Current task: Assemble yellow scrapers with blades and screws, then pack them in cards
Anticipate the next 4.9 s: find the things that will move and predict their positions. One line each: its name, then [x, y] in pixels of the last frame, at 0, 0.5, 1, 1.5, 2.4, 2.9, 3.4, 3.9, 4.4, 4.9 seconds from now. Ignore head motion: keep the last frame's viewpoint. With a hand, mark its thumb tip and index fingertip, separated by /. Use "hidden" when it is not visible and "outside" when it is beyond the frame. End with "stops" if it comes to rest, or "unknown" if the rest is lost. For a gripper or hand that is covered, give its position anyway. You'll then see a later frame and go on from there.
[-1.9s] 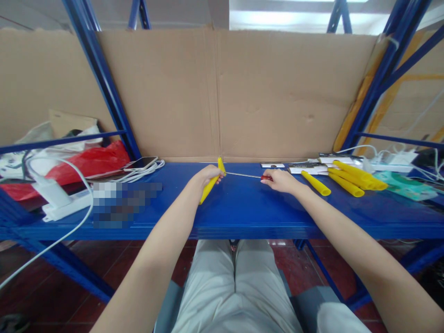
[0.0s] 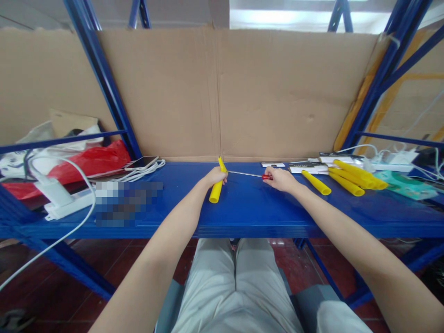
red-handled screwdriver: [257, 176] [258, 176] [257, 175] [258, 175] [258, 175] [258, 175] [258, 176] [260, 175] [267, 176] [268, 175]
right hand: [265, 179]/[265, 177] [265, 180]/[265, 176] [266, 178]/[267, 177] [266, 179]/[267, 177] [267, 178]/[268, 178] [267, 178]/[268, 178] [267, 180]/[267, 179] [268, 179]/[268, 177] [274, 180]/[273, 179] [277, 177]/[275, 175]

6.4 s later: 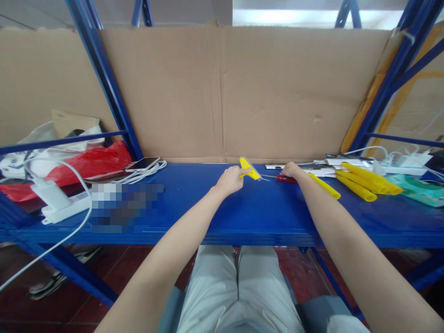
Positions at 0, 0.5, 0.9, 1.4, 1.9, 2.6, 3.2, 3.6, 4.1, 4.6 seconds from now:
left hand: [240, 178]/[249, 169] [240, 177]/[250, 171] [238, 175]/[247, 168] [236, 174]/[245, 167] [234, 174]/[244, 168] [234, 174]/[242, 168] [234, 173]/[240, 165] [237, 181]/[247, 167] stops
right hand: [280, 175]/[283, 173] [279, 171]/[278, 171] [252, 169]/[251, 170] [249, 171]/[248, 173] [246, 170]/[245, 172] [246, 172]/[247, 172] [245, 168]/[245, 167] [250, 168]/[248, 168] stops

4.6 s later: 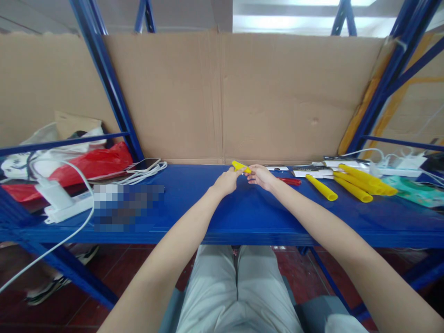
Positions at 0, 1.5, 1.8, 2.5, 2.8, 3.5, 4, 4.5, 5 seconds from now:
yellow plastic scraper: [238, 171] [230, 181] [231, 181] [235, 182] stops
left hand: [233, 179]/[245, 169] [239, 173]/[231, 159] [241, 173]/[233, 160] [246, 174]/[243, 161] [247, 177]/[248, 165] [248, 175]/[252, 165] [247, 177]/[251, 165] [250, 177]/[252, 163] [250, 177]/[252, 161]

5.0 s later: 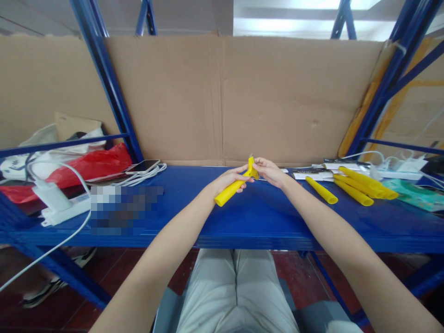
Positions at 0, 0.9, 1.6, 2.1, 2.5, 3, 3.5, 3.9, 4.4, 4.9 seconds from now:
yellow plastic scraper: [236, 185] [238, 185] [230, 178] [229, 178] [229, 180] stops
red-handled screwdriver: [272, 181] [272, 181] [272, 181] [272, 181] [270, 181] [274, 169] [271, 170] stops
left hand: [249, 180]/[251, 164] [251, 179]/[252, 162] [239, 171]/[237, 156] [239, 170]/[236, 158] [237, 172]/[233, 159] [236, 172]/[234, 162] [237, 177]/[238, 166] stops
right hand: [251, 165]/[252, 164] [251, 164]/[253, 163] [293, 129]/[296, 126] [285, 180]/[282, 176] [278, 184]/[278, 184] [281, 173]/[282, 173] [279, 173]/[279, 173] stops

